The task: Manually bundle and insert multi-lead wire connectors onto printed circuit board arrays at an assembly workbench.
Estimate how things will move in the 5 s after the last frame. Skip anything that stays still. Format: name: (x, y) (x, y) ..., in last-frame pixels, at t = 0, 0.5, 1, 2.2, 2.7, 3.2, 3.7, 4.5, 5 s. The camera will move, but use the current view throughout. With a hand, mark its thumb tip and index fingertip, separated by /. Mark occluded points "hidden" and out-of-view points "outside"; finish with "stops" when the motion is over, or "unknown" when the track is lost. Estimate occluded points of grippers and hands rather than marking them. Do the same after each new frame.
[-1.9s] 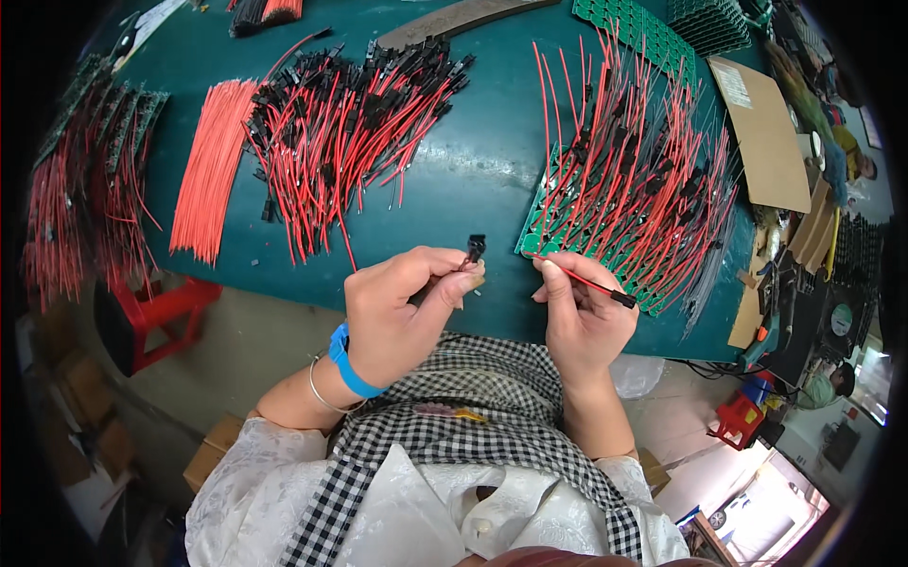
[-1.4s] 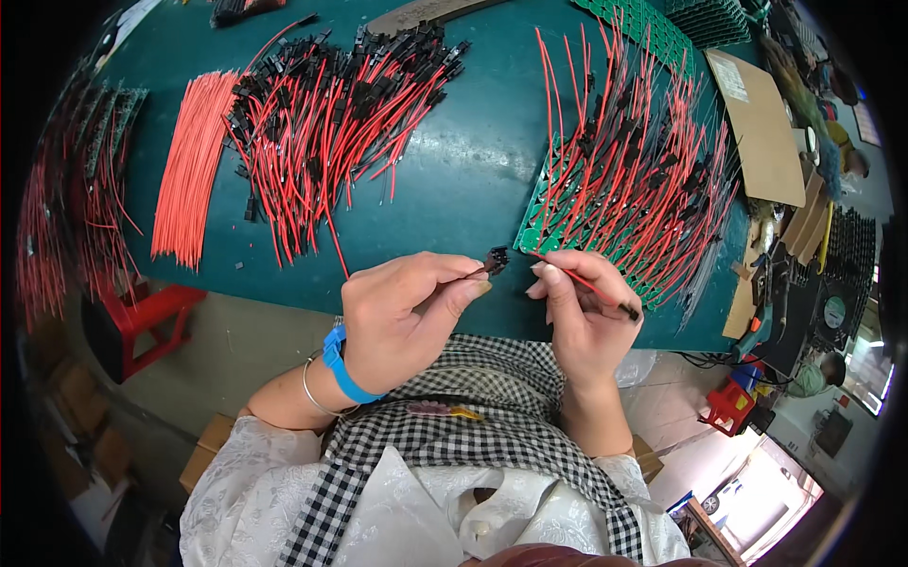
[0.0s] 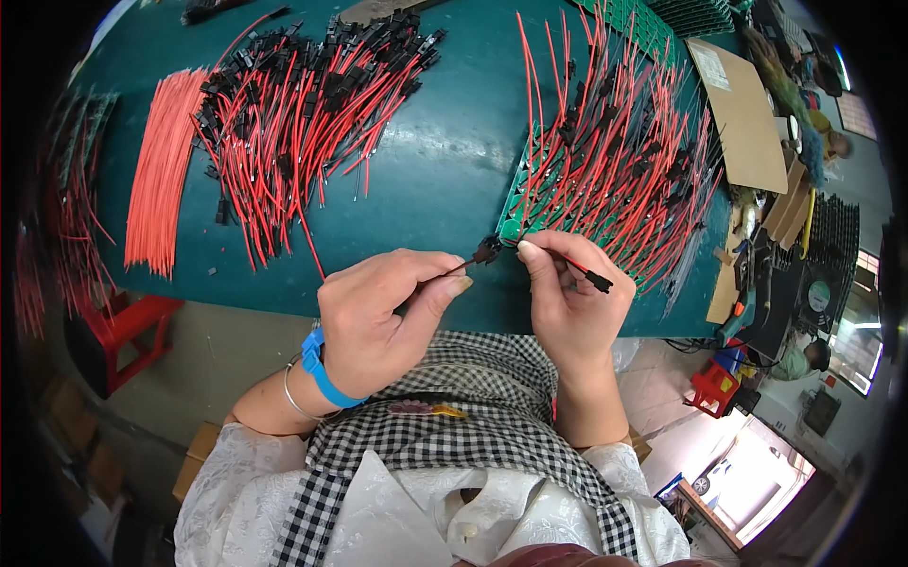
red-black wire with connector: (573, 264) (565, 240) hidden hidden hidden hidden hidden hidden hidden
red-black wire with connector: (463, 265) (465, 251) (464, 228) (585, 260) (587, 259) (585, 258) (567, 241) hidden hidden
red-black wire with connector: hidden hidden hidden hidden hidden hidden (430, 241) (577, 306) (609, 279)
left hand: (446, 278)/(446, 266) (460, 280)/(448, 265) (451, 270)/(449, 250) (378, 209)/(360, 218) (389, 145)/(362, 145) (362, 130)/(334, 138) (430, 241)/(439, 217) (509, 317)/(505, 309) (366, 146)/(343, 158)
right hand: (527, 245)/(533, 242) (522, 230)/(537, 244) (509, 214)/(535, 225) (540, 250)/(546, 266) (543, 248)/(548, 265) (542, 246)/(550, 261) (537, 243)/(553, 256) (540, 308)/(542, 299) (563, 261)/(568, 258)

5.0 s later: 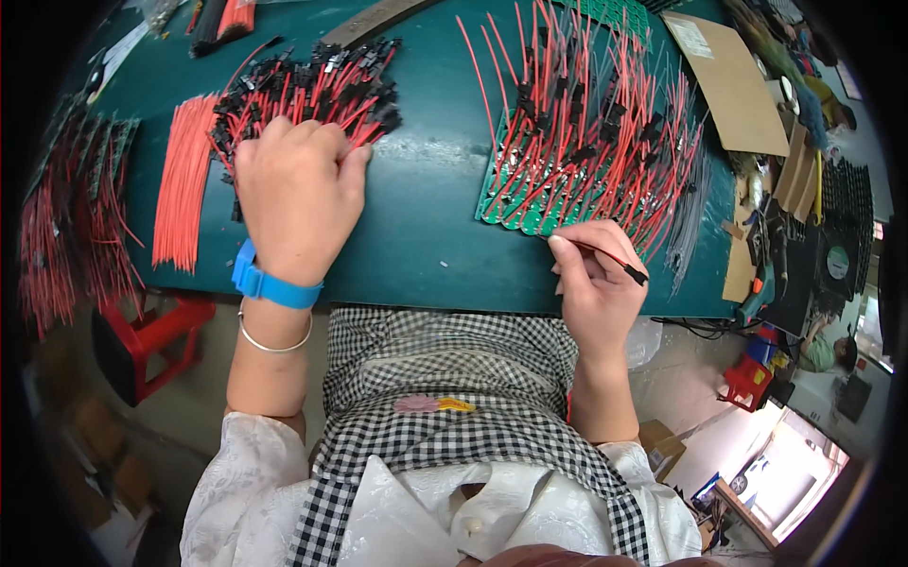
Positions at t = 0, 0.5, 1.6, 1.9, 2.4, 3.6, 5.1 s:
red-black wire with connector: hidden (354, 150) (566, 269) (597, 339) (599, 250) (596, 248) hidden
red-black wire with connector: hidden hidden hidden hidden hidden (425, 237) (578, 280)
left hand: (359, 148)/(338, 160) (351, 155)/(339, 158) (497, 283)/(513, 284) (521, 323)/(527, 350) (370, 180)/(355, 173) (436, 241)/(441, 230) (502, 306)/(503, 292)
right hand: (553, 238)/(558, 235) (544, 234)/(549, 229) (537, 283)/(548, 257) (543, 343)/(547, 330) (564, 239)/(568, 240) (561, 236)/(568, 246) (537, 284)/(540, 285)

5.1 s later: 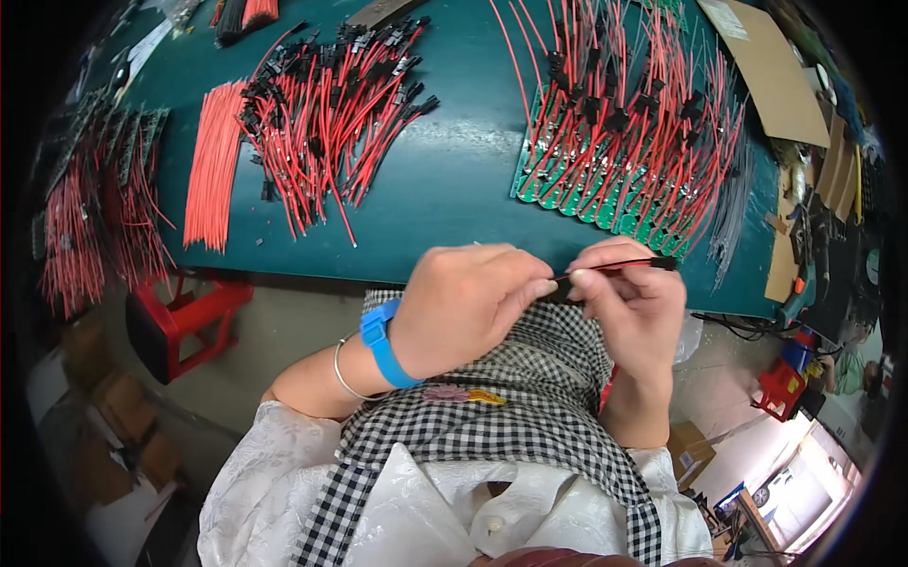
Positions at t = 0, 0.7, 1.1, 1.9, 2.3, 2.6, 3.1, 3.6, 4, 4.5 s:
red-black wire with connector: (619, 265) (658, 242) (656, 242) (627, 204) hidden hidden hidden hidden hidden hidden
red-black wire with connector: hidden hidden (422, 178) (505, 214) (601, 257) (636, 337) (675, 251) (677, 252) (675, 250) hidden
left hand: (538, 289)/(539, 275) (364, 123)/(355, 135) (454, 203)/(446, 175) (500, 246)/(504, 243) (557, 293)/(557, 282) (566, 366)/(564, 362) (399, 144)/(381, 143) (370, 137)/(361, 133) (368, 126)/(362, 109) (489, 214)/(482, 183)
right hand: (576, 268)/(579, 268) (622, 226)/(626, 229) (622, 221)/(626, 226) (605, 206)/(621, 222) (571, 279)/(585, 263) (586, 357)/(586, 339) (635, 237)/(635, 243) (637, 237)/(636, 242) (638, 231)/(637, 236) (619, 212)/(639, 230)

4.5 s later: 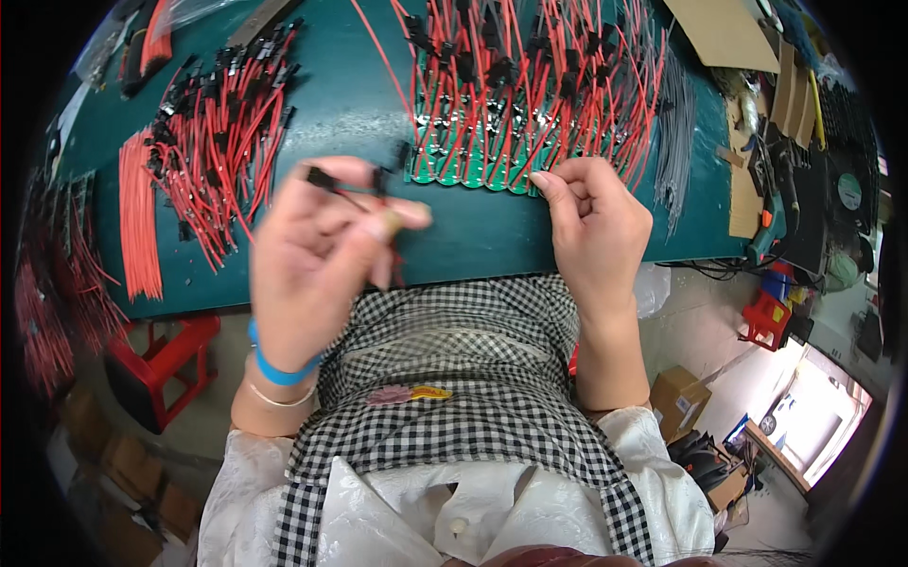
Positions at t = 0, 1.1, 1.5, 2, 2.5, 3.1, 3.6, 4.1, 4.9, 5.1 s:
red-black wire with connector: (389, 191) (605, 228) (621, 199) (621, 202) hidden hidden hidden hidden hidden hidden
red-black wire with connector: hidden (403, 225) (403, 198) (396, 198) (466, 211) (602, 314) (642, 220) (641, 216) (622, 197) hidden
red-black wire with connector: (349, 198) (370, 237) (363, 218) (360, 216) (416, 227) (517, 274) (406, 223) (422, 220) (421, 209) (441, 210)
left hand: (376, 208)/(366, 176) (405, 235)/(414, 217) (394, 223)/(394, 217) (390, 224)/(389, 224) (435, 246)/(444, 241) (513, 308)/(514, 313) (439, 231)/(453, 224) (446, 230)/(457, 217) (446, 232)/(456, 213) (448, 234)/(464, 226)
right hand: (541, 172)/(567, 188) (582, 222)/(589, 219) (582, 194)/(587, 195) (580, 190)/(589, 199) (555, 175)/(577, 184) (532, 318)/(531, 302) (602, 206)/(600, 207) (601, 203)/(602, 206) (591, 192)/(602, 203) (583, 186)/(599, 195)

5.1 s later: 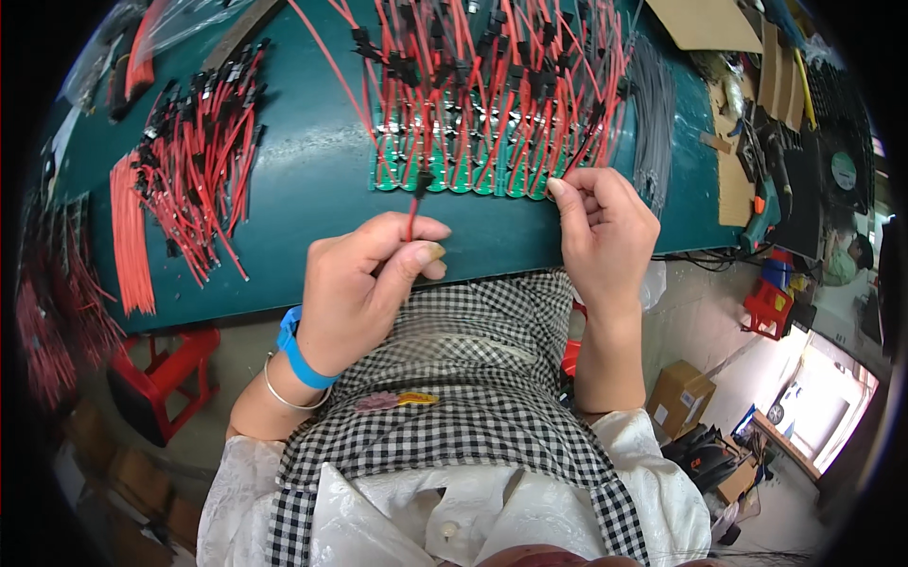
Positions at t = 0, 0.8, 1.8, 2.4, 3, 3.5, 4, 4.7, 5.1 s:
red-black wire with connector: (413, 215) (591, 268) (636, 203) (634, 203) (628, 205) (592, 147) (606, 158) stops
red-black wire with connector: hidden hidden hidden hidden (257, 189) (498, 219) (586, 296) (645, 222) (640, 213)
left hand: (420, 238)/(437, 229) (448, 272)/(441, 252) (235, 149)/(219, 160) (207, 157)/(208, 163) (269, 193)/(282, 190) (475, 259)/(482, 254) (510, 300)/(516, 291) (402, 237)/(404, 227) (404, 240)/(404, 228)
right hand: (558, 182)/(575, 190) (569, 267)/(569, 266) (588, 199)/(593, 199) (586, 198)/(591, 199) (584, 196)/(591, 205) (564, 182)/(585, 189) (533, 288)/(531, 281) (610, 205)/(612, 202) (611, 199)/(611, 199)

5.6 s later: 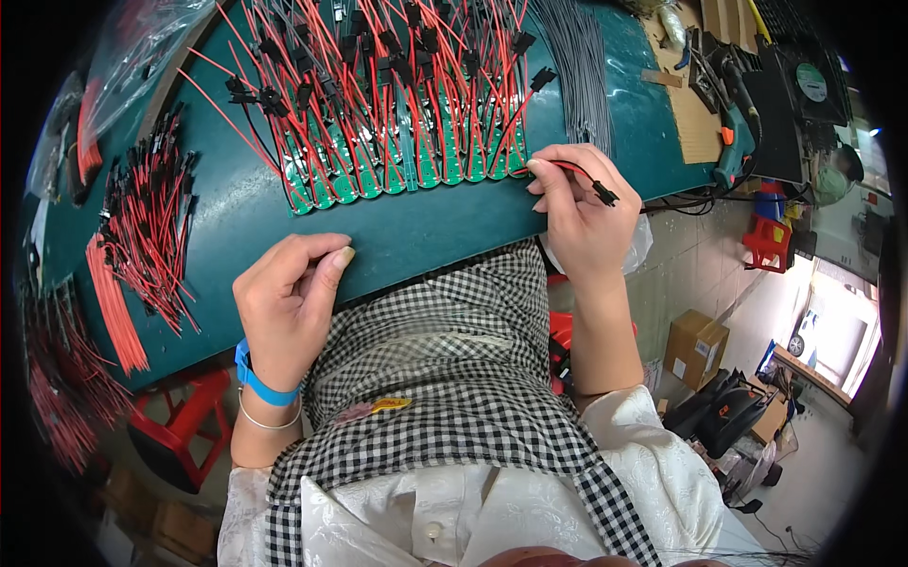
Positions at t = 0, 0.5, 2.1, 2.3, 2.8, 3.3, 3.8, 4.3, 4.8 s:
green circuit board panel with wires: (397, 120) (397, 120) (397, 120) (397, 120) (401, 110) (400, 100) (386, 107) (360, 112) (313, 157)
left hand: (341, 251)/(338, 242) (339, 251)/(337, 240) (180, 174)/(166, 194) (234, 190)/(210, 193) (293, 172)/(283, 177) (297, 155)/(289, 172) (284, 168)/(280, 190) (196, 191)/(246, 165) (138, 213)/(219, 113)
right hand: (536, 161)/(538, 159) (534, 160)/(539, 163) (538, 145)/(551, 142) (555, 163)/(560, 145) (522, 165)/(530, 125) (528, 155)/(521, 112) (528, 152)/(519, 113) (546, 151)/(519, 101) (541, 202)/(509, 124)

